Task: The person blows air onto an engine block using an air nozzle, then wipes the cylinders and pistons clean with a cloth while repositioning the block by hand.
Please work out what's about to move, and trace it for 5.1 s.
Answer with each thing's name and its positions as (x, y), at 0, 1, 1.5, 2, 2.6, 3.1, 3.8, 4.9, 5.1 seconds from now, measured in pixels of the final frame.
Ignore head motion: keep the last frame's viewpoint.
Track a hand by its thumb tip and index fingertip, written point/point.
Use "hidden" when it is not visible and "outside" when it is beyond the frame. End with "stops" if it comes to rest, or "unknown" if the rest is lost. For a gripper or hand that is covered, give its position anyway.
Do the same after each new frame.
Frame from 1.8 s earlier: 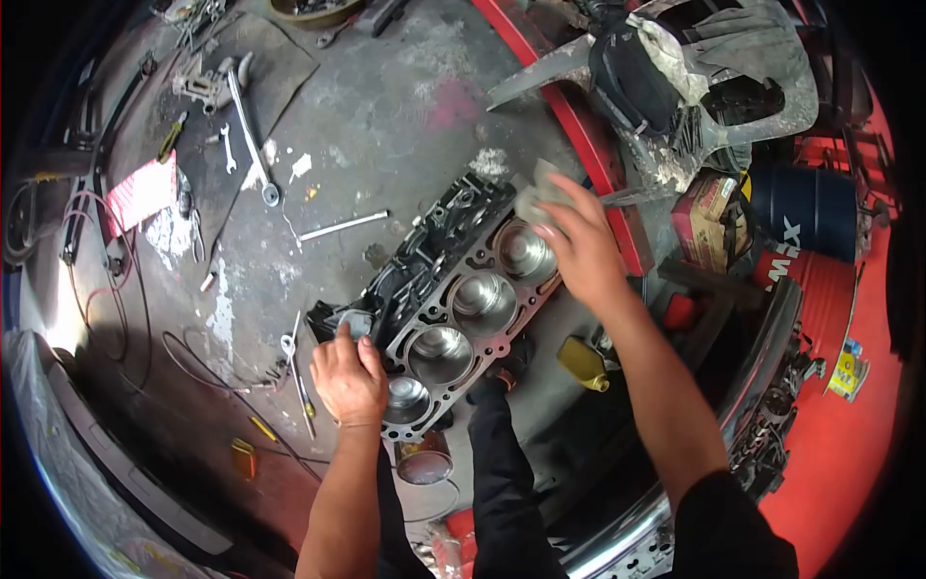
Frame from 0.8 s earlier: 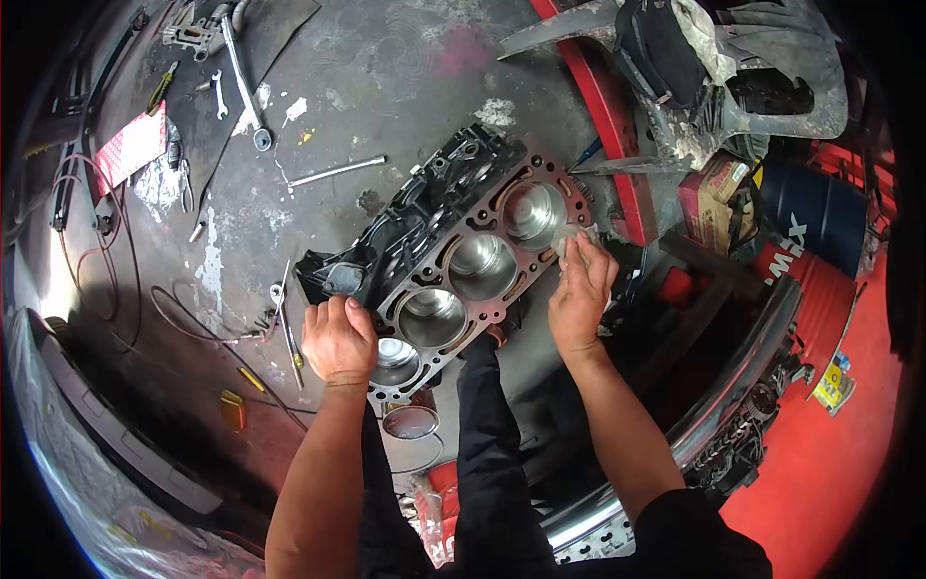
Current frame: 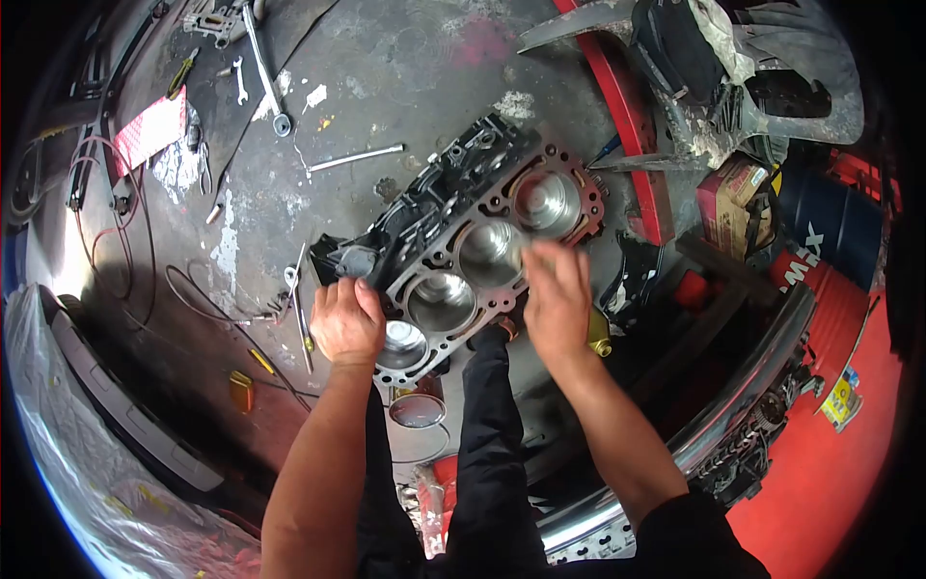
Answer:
beige cloth rag: (524, 256) (531, 193) (577, 200) (552, 228) (557, 312) (489, 188) (520, 213) (416, 308) (447, 355)
right hand: (530, 277)/(520, 246) (524, 183)/(540, 170) (594, 256)/(578, 243) (553, 230)/(550, 208) (590, 335)/(593, 326) (554, 202)/(531, 177) (556, 215)/(543, 199) (448, 325)/(438, 307) (442, 309)/(439, 304)

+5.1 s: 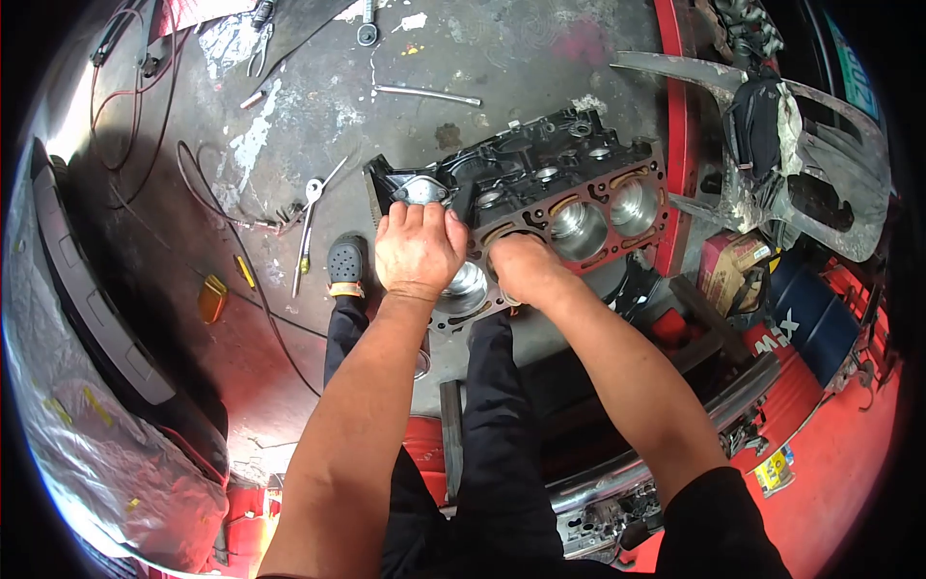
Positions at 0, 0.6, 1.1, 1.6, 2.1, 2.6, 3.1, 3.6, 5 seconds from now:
beige cloth rag: (512, 312) (532, 433) (682, 248) (681, 181) (680, 185) (681, 180) (681, 182) (679, 179) (548, 354)
left hand: (448, 214)/(438, 219) (447, 212)/(437, 217) (446, 209)/(435, 206) (480, 282)/(485, 242) (495, 307)/(500, 269) (505, 309)/(497, 265) (496, 304)/(501, 268) (497, 308)/(496, 265) (522, 403)/(504, 390)
right hand: (508, 267)/(502, 261) (544, 427)/(529, 417) (688, 246)/(695, 238) (682, 189)/(687, 183) (682, 191)/(685, 185) (683, 191)/(689, 186) (682, 190)/(686, 187) (683, 190)/(685, 186) (565, 356)/(554, 358)

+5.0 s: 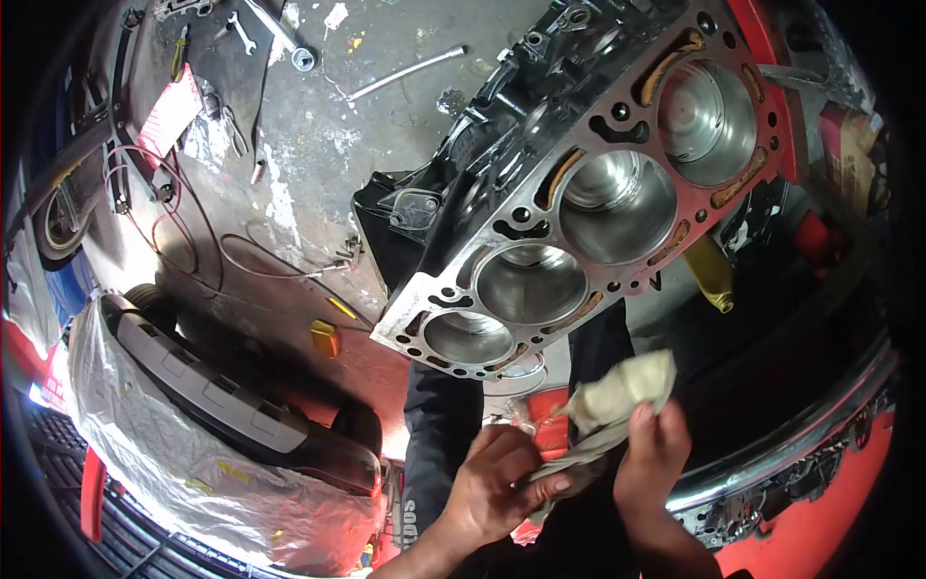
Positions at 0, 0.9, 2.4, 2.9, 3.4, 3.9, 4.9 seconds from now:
beige cloth rag: (613, 405) (478, 341) (472, 411) (468, 424) (433, 436) (392, 335) (425, 206)
left hand: (565, 483)/(549, 461) (458, 390)/(479, 336) (519, 348)/(520, 311) (522, 351)/(531, 298) (426, 530)/(428, 487) (514, 340)/(499, 342) (500, 344)/(511, 325)
right hand: (638, 407)/(624, 408) (736, 228)/(730, 203) (727, 43)/(732, 76) (722, 43)/(726, 66) (723, 43)/(729, 66) (741, 44)/(742, 76) (740, 45)/(742, 76)

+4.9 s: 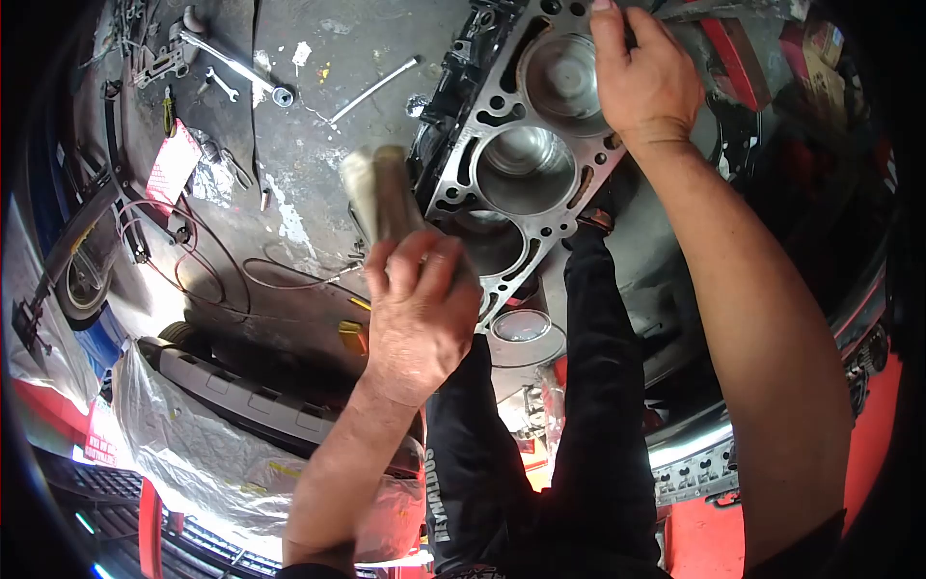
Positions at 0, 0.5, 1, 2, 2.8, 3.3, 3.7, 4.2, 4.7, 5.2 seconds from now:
beige cloth rag: (385, 203) (386, 220) (391, 244) (357, 319) (499, 335) (481, 371) (502, 337) (473, 502) (508, 445) (488, 437)
left hand: (459, 291)/(462, 274) (473, 283)/(483, 248) (485, 314)/(494, 266) (394, 391)/(396, 360) (520, 304)/(503, 262) (498, 301)/(493, 260) (503, 299)/(497, 254) (500, 471)/(523, 429) (498, 468)/(509, 425) (484, 457)/(487, 414)
right hand: (597, 6)/(621, 28) (609, 8)/(626, 33) (594, 10)/(615, 32) (592, 5)/(612, 26) (599, 8)/(622, 22) (595, 14)/(612, 34) (593, 12)/(611, 30) (600, 4)/(617, 19) (581, 74)/(604, 27) (496, 321)/(508, 244)

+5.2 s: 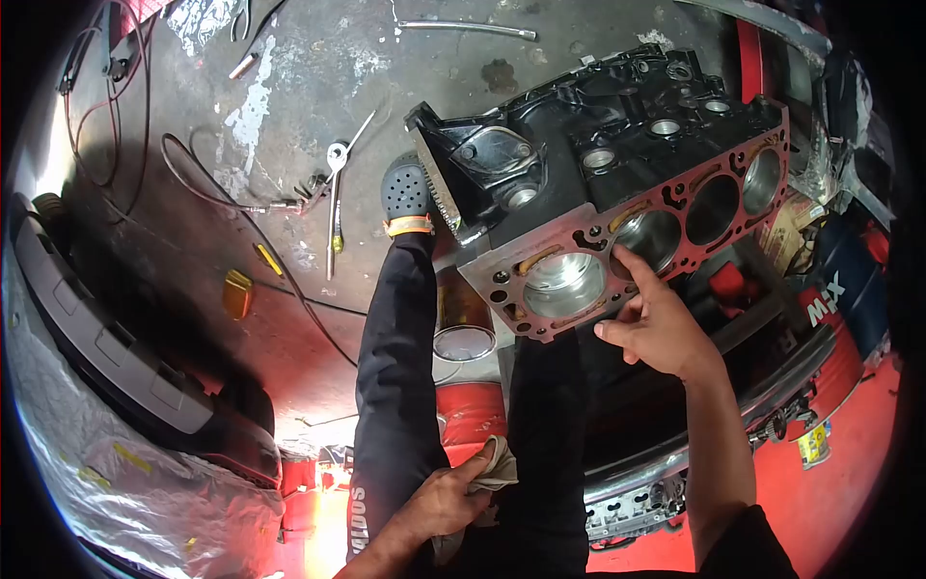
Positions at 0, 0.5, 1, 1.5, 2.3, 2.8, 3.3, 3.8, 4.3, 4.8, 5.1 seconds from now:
beige cloth rag: (492, 469) (527, 449) (604, 264) (609, 378) (609, 356) (572, 420) (614, 391) (612, 395) (652, 336) (651, 332) (611, 388)
left hand: (488, 494)/(489, 441) (514, 476)/(526, 417) (598, 315)/(589, 248) (615, 331)/(596, 279) (622, 319)/(599, 266) (575, 454)/(567, 396) (595, 413)/(599, 392) (600, 285)/(595, 243) (552, 135)/(528, 128) (552, 142)/(529, 135) (540, 144)/(526, 137)
right hand: (604, 331)/(620, 256) (623, 363)/(622, 316) (573, 351)/(564, 318) (588, 312)/(577, 287) (594, 317)/(588, 317) (596, 375)/(570, 347) (623, 414)/(637, 402) (617, 417)/(613, 402) (650, 353)/(660, 339) (689, 323)/(661, 327) (635, 384)/(615, 383)

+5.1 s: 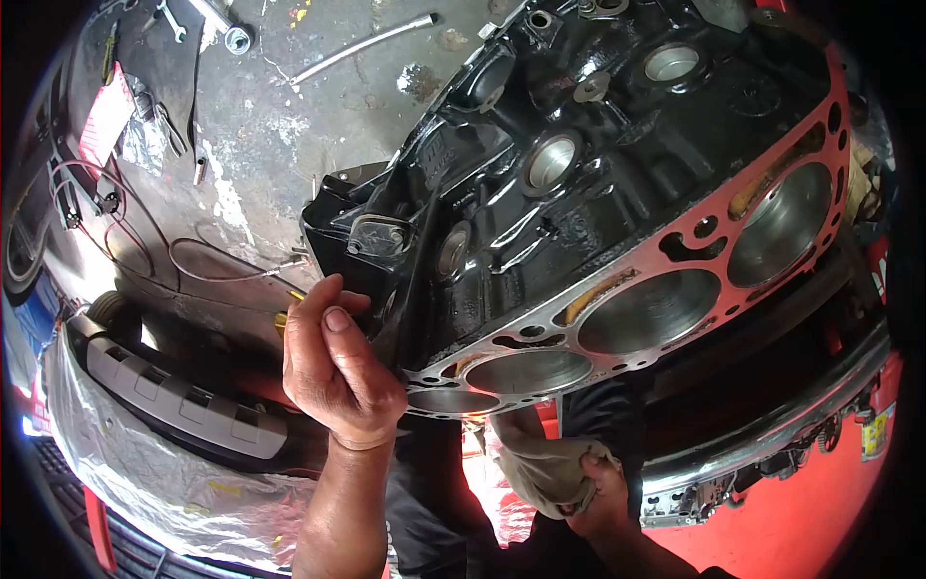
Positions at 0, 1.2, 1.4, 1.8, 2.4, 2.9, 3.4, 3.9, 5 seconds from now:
beige cloth rag: (550, 466) (549, 390) (544, 395) (541, 391) (563, 427) (658, 402) (589, 372) (687, 411) (528, 386)
left hand: (327, 308)/(334, 280) (345, 304)/(337, 289) (359, 303)/(342, 301) (356, 308)/(344, 314) (349, 301)/(344, 308) (340, 305)/(339, 308) (343, 301)/(344, 304) (340, 299)/(341, 311) (350, 299)/(347, 302)
right hand: (579, 465)/(560, 458) (546, 410)/(538, 348) (543, 420)/(530, 366) (540, 424)/(527, 375) (553, 471)/(549, 438) (658, 429)/(671, 395) (547, 423)/(539, 400) (672, 421)/(685, 404) (558, 418)/(537, 345)

